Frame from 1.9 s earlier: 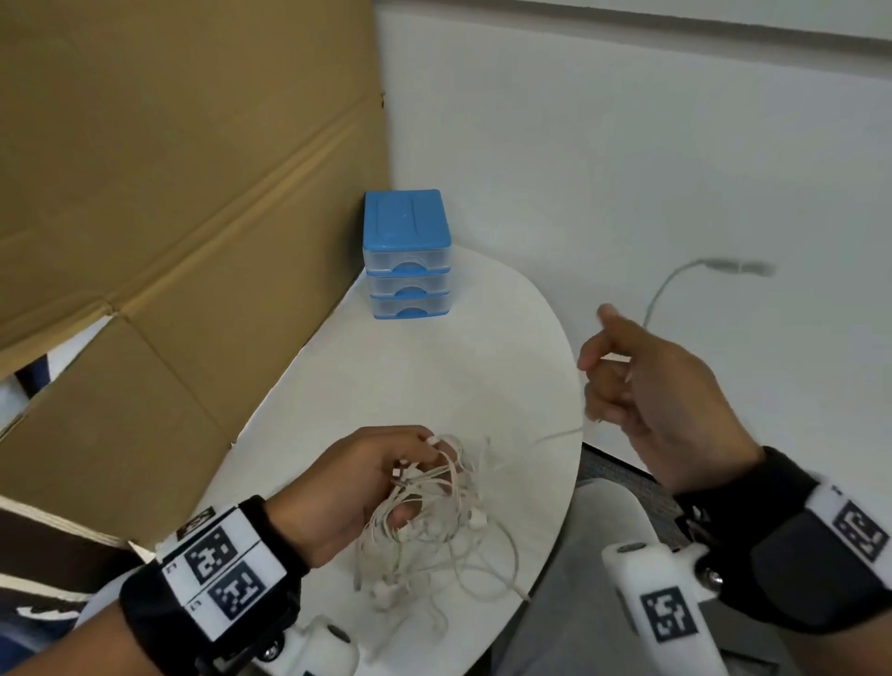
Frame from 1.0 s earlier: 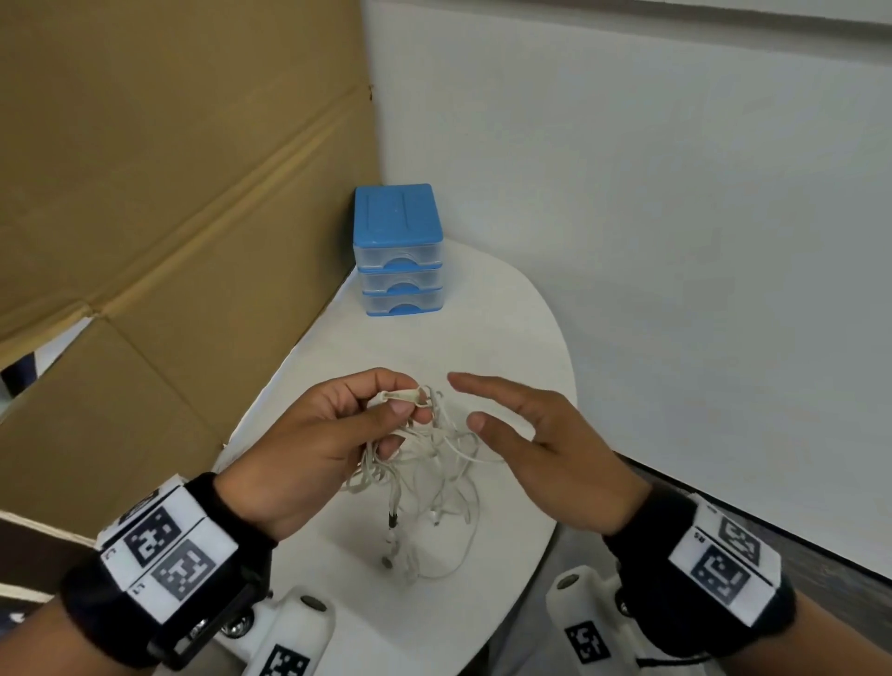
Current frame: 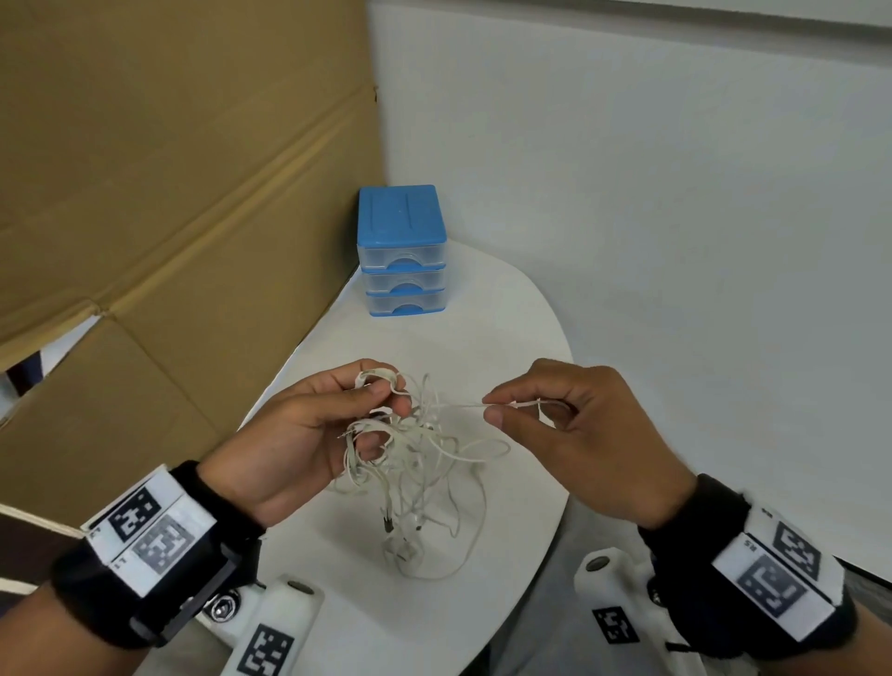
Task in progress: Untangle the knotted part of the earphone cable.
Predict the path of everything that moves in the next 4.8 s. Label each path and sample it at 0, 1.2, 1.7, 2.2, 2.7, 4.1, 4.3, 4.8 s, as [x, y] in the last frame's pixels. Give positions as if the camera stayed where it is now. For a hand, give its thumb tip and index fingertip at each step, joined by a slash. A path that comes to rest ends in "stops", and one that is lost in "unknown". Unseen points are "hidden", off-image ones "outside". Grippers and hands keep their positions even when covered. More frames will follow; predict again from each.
tangled white earphone cable: [413, 457] [428, 461] [431, 468] [422, 483] [420, 483] [463, 426] [457, 398] [455, 476]
left hand: [398, 392]/[400, 390] [419, 399]/[431, 387] [417, 413]/[439, 383] [413, 400]/[439, 398] [404, 400]/[428, 402] [410, 367]/[415, 361] [447, 381]/[439, 373] [463, 432]/[463, 426]
right hand: [487, 412]/[486, 415] [471, 419]/[472, 440] [472, 434]/[480, 448] [445, 454]/[445, 463] [491, 392]/[492, 401] [487, 231]/[486, 253] [466, 214]/[467, 238] [528, 291]/[524, 305]

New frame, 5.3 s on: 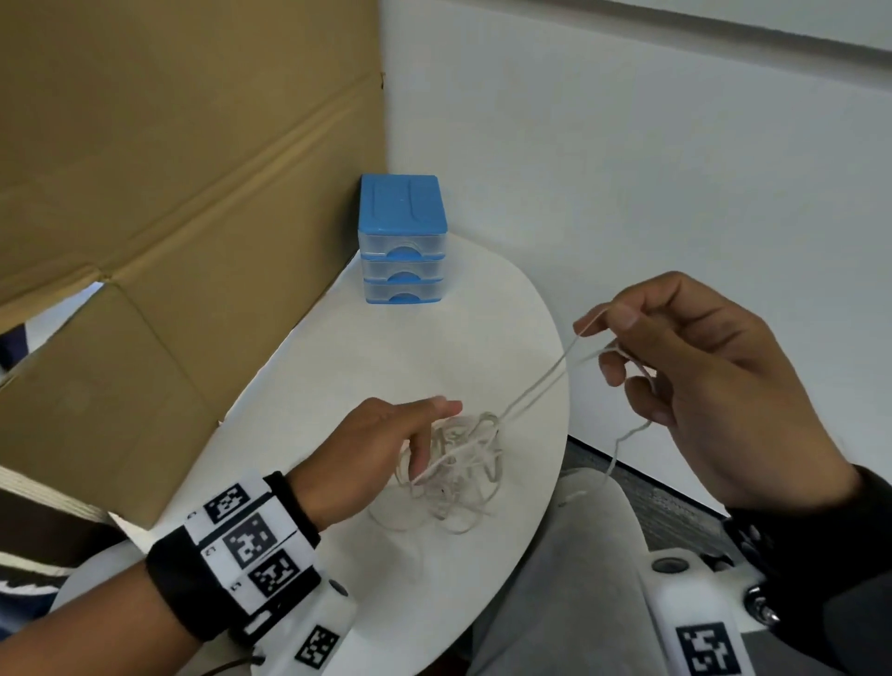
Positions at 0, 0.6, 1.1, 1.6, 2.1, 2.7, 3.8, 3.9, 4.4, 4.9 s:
tangled white earphone cable: [460, 463] [474, 488] [440, 471] [437, 473] [436, 477] [438, 486] [422, 490] [426, 491] [432, 491] [438, 506]
left hand: [458, 408]/[414, 473] [470, 438]/[474, 432] [435, 402]/[446, 393] [430, 392]/[438, 403] [436, 389]/[443, 399] [449, 410]/[458, 413] [458, 403]/[478, 403] [470, 414]/[478, 404] [471, 411]/[475, 414] [477, 447]/[472, 438]
right hand: [617, 317]/[614, 335] [603, 343]/[611, 363] [470, 441]/[472, 435] [481, 430]/[485, 451] [444, 442]/[450, 445] [489, 416]/[476, 425] [447, 437]/[441, 442] [459, 427]/[455, 439] [444, 451]/[448, 433] [491, 399]/[477, 399]

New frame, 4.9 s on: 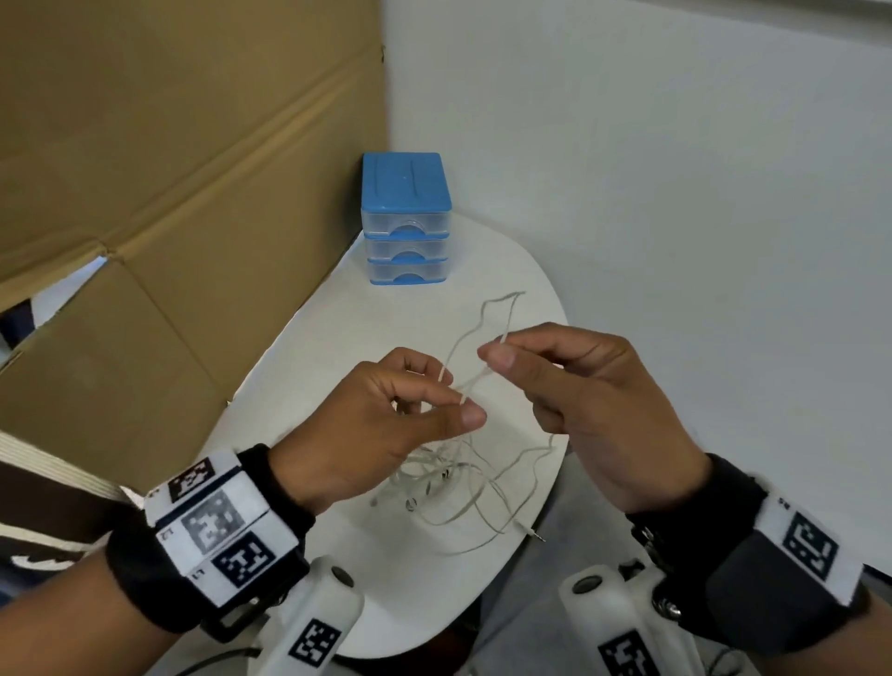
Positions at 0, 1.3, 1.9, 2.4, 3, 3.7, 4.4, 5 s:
tangled white earphone cable: [446, 474] [445, 462] [467, 465] [466, 473] [424, 454] [420, 455] [405, 444] [395, 436]
left hand: [484, 416]/[479, 410] [467, 356]/[479, 388] [480, 436]/[460, 370] [496, 439]/[489, 428] [408, 355]/[415, 376] [438, 397]/[411, 347] unknown
right hand: [499, 367]/[485, 369] [454, 410]/[462, 397] [491, 351]/[471, 378] [502, 336]/[497, 374] [518, 401]/[531, 417] [620, 277]/[637, 290] unknown

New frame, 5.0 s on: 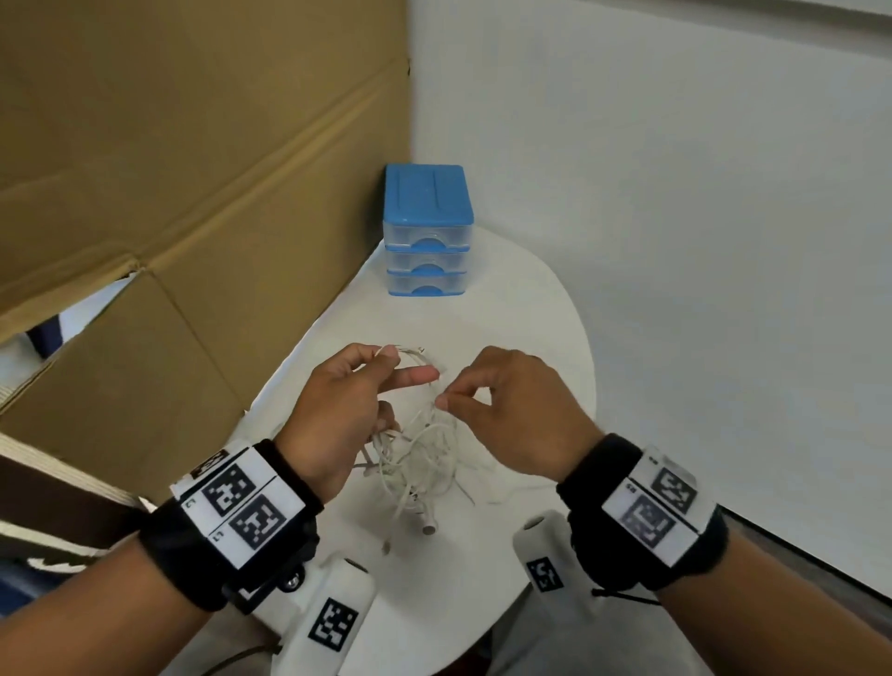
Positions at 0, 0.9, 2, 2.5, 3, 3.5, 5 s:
tangled white earphone cable: [415, 457] [394, 468] [351, 405] [368, 439] [413, 407] [444, 459] [432, 456]
left hand: [395, 347]/[396, 363] [388, 384]/[388, 395] [328, 296]/[335, 293] [366, 367]/[355, 352] [427, 418]/[415, 426] [453, 454]/[440, 433] [447, 394]/[435, 426]
right hand: [434, 392]/[437, 402] [541, 292]/[549, 308] [432, 470]/[434, 456] [424, 381]/[412, 394] [513, 263]/[502, 290] [486, 412]/[499, 459] [501, 433]/[507, 432]

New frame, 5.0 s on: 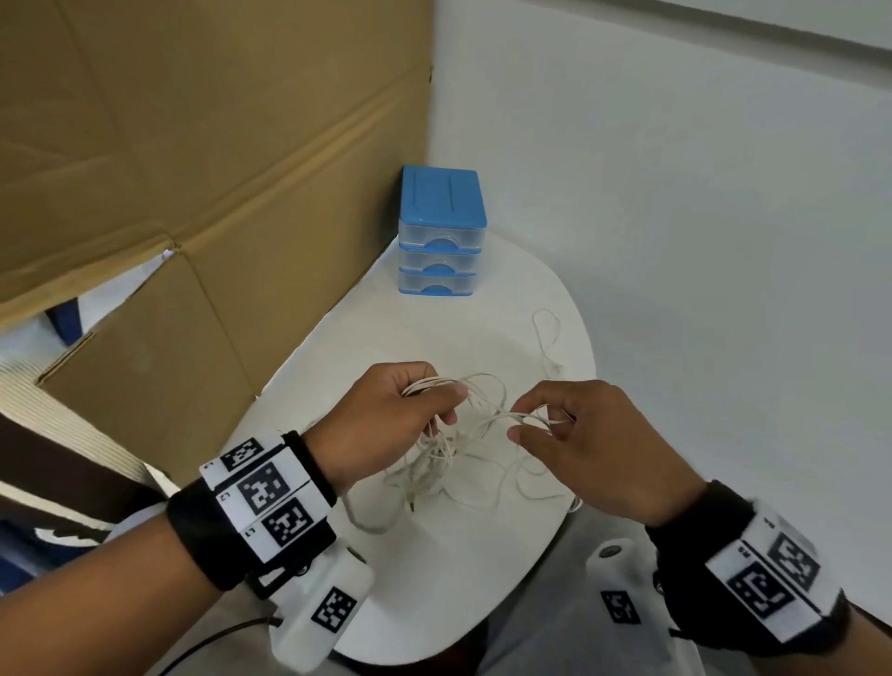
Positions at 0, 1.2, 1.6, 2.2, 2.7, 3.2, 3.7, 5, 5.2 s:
tangled white earphone cable: [443, 443] [453, 435] [464, 426] [479, 449] [481, 438] [458, 463] [478, 441] [493, 452] [489, 453]
left hand: [460, 385]/[448, 414] [468, 381]/[458, 411] [463, 380]/[479, 401] [470, 387]/[480, 426] [469, 380]/[466, 423] [468, 380]/[472, 430] [468, 377]/[466, 423] [470, 478]/[485, 462] [465, 477]/[487, 465]
right hand: [510, 424]/[516, 424] [507, 414]/[514, 427] [508, 385]/[503, 398] [546, 373]/[543, 386] [593, 356]/[590, 367] [483, 427]/[477, 420] [565, 344]/[568, 362] [602, 325]/[601, 345] [586, 332]/[587, 355]

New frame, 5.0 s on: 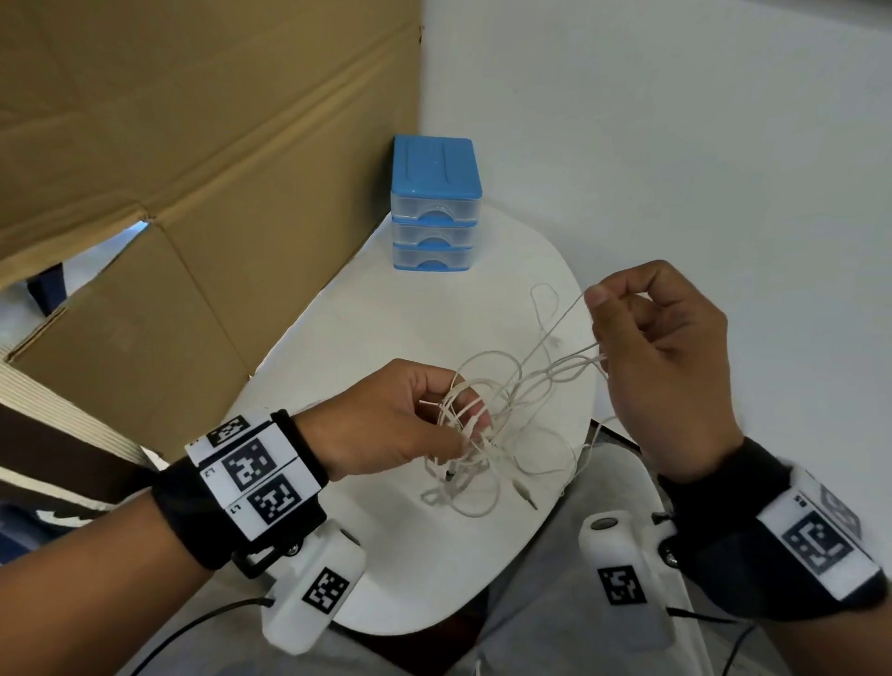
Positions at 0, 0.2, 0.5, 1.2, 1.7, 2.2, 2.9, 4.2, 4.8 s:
tangled white earphone cable: [488, 425] [484, 426] [479, 404] [489, 415] [453, 432] [401, 371] [385, 372] hidden [437, 382]
left hand: [465, 451]/[480, 435] [460, 451]/[482, 438] [461, 424]/[474, 408] [462, 415]/[478, 420] [464, 383]/[418, 410] [395, 316]/[401, 349] [365, 323]/[356, 355] unknown
right hand: [600, 291]/[599, 313] [583, 299]/[584, 323] [608, 279]/[608, 304] [632, 277]/[630, 296] [659, 275]/[655, 291] [548, 344]/[562, 334] [521, 387]/[548, 390] unknown

